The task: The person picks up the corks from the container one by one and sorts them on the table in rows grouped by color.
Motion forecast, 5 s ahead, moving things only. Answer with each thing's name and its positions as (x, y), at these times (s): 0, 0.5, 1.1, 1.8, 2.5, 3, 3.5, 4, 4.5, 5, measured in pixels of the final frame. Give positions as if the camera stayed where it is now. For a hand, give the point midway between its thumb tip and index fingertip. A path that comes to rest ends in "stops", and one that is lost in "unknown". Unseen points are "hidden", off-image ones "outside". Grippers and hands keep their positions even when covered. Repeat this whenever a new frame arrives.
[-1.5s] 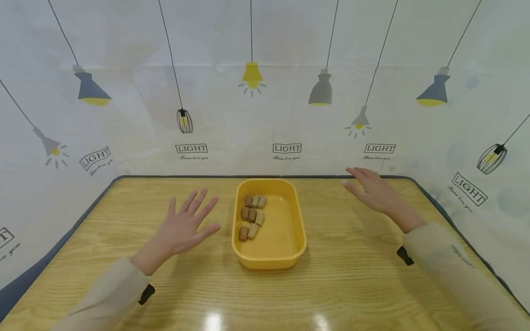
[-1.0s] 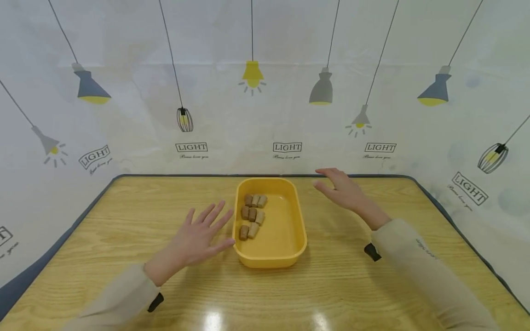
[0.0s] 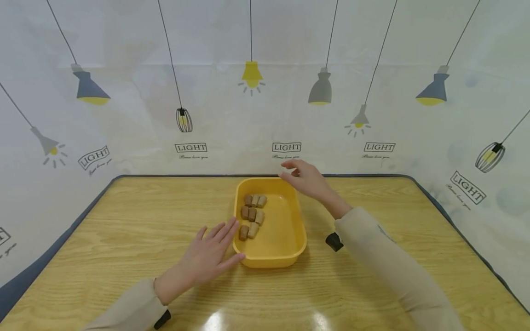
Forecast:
light tan cork: (263, 200) (263, 200) (263, 200) (263, 200) (262, 201) (262, 201) (263, 200) (263, 182) (277, 177) (290, 188)
right hand: (280, 169) (268, 161) (260, 177) (264, 190) (263, 197) (263, 199) (264, 198) (263, 182) (275, 178) (288, 188)

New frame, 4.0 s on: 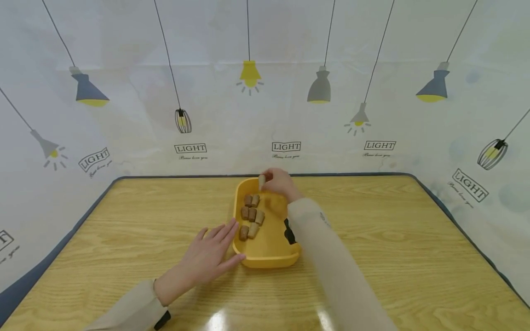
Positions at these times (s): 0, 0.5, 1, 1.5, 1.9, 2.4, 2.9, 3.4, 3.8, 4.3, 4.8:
light tan cork: (262, 182) (276, 177) (289, 188) (307, 193) (313, 201) stops
right hand: (262, 182) (275, 177) (287, 188) (303, 193) (310, 198) (310, 201) (311, 201) (313, 198) (306, 183) (273, 171) (256, 176)

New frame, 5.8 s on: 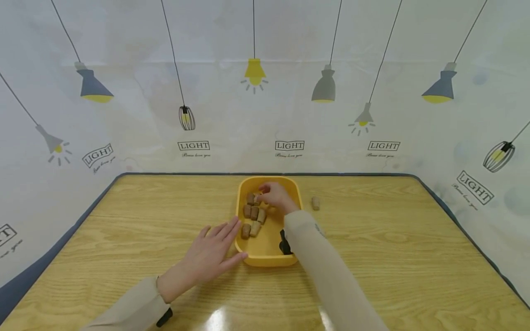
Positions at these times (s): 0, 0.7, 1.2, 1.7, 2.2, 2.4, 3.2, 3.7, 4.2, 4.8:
light tan cork: (258, 199) (257, 198) (262, 191) (264, 181) (281, 183) (288, 183) (324, 194) (333, 200) (332, 203) (328, 203)
right hand: (259, 193) (259, 196) (264, 192) (266, 180) (280, 182) (287, 182) (322, 191) (331, 197) (330, 200) (324, 200)

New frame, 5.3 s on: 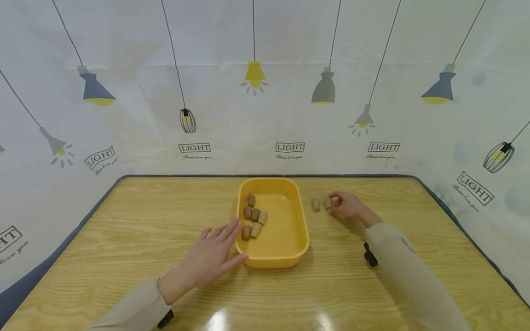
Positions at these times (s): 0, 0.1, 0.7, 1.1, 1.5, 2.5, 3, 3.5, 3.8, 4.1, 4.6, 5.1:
light tan cork: (263, 217) (263, 217) (263, 217) (263, 217) (263, 217) (263, 217) (263, 217) (262, 217) (261, 216) (261, 213) (265, 199) (270, 184)
right hand: (327, 201) (328, 201) (316, 188) (291, 181) (274, 180) (260, 198) (263, 211) (263, 215) (263, 214) (263, 211) (266, 197) (270, 183)

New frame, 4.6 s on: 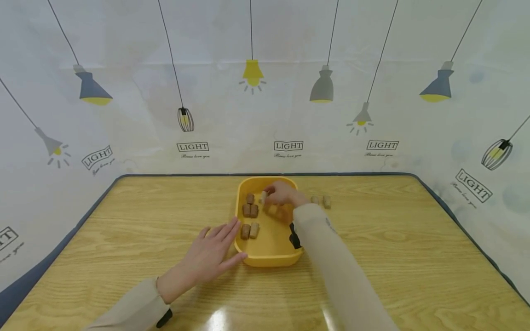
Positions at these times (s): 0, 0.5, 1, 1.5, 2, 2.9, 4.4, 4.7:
light tan cork: (263, 198) (268, 183) (279, 185) (294, 193) (318, 196) (342, 207) (340, 201) (339, 201)
right hand: (265, 196) (269, 182) (279, 184) (293, 190) (315, 193) (339, 202) (338, 198) (339, 196)

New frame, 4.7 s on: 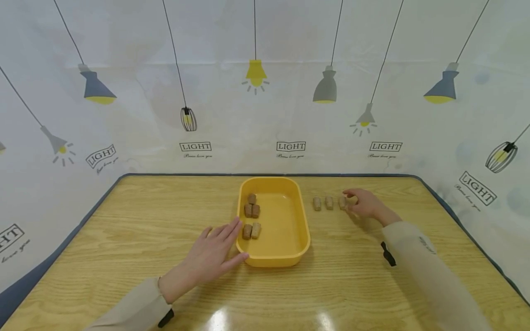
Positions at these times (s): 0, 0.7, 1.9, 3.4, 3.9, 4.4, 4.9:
right hand: (341, 197) (317, 199) (264, 194) (258, 223) (256, 226) (257, 228) (260, 220)

